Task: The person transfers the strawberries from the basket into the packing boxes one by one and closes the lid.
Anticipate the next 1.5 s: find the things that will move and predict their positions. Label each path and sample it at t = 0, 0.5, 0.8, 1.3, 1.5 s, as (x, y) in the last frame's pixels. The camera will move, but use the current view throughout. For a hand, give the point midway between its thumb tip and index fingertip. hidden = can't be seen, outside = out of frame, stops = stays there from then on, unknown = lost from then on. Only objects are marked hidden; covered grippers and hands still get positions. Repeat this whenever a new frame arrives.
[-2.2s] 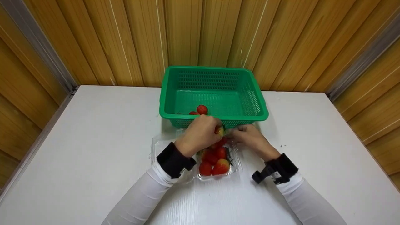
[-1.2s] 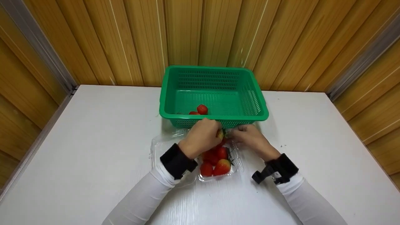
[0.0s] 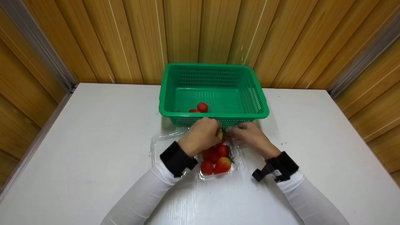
left hand: (219, 138) (220, 137) (221, 136) (223, 131) (224, 129)

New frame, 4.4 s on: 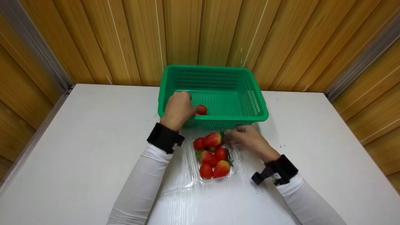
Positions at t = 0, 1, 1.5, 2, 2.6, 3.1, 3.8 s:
left hand: (196, 108) (201, 109) (204, 111) (204, 113) (202, 114) stops

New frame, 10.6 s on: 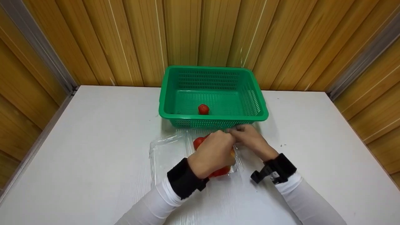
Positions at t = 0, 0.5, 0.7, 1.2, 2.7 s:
red strawberry with pale yellow end: (233, 153) hidden hidden hidden (231, 163)

